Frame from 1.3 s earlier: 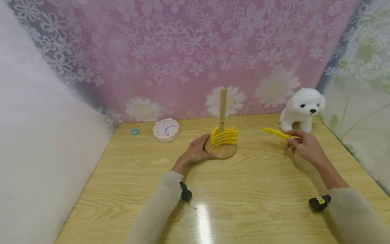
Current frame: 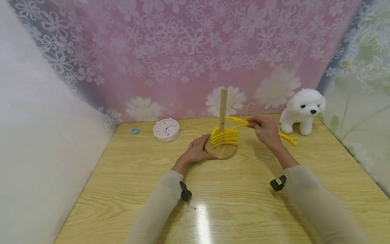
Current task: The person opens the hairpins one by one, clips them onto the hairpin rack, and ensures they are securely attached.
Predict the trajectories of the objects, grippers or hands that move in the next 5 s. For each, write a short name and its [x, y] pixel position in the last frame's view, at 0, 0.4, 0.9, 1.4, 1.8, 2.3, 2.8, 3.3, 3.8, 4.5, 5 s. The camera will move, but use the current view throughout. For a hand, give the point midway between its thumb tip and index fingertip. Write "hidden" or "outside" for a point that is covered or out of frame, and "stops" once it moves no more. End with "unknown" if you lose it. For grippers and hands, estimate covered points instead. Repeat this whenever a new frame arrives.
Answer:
yellow hairpin: [238, 123] [229, 124] [225, 125] [224, 126] stops
right hand: [252, 122] [243, 121] [239, 122] [237, 124] [236, 125] [236, 126] [235, 127] [235, 125] [249, 122] [282, 134] [294, 138]

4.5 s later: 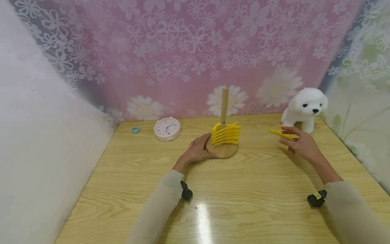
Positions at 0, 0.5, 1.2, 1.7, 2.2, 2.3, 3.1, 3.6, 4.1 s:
yellow hairpin: [284, 135] [285, 135] [276, 139] [272, 133] [264, 124] [262, 123] [241, 118] [230, 120] [226, 121]
right hand: [284, 133] [296, 138] [286, 142] [285, 135] [278, 126] [276, 124] [257, 117] [244, 117] [240, 117]

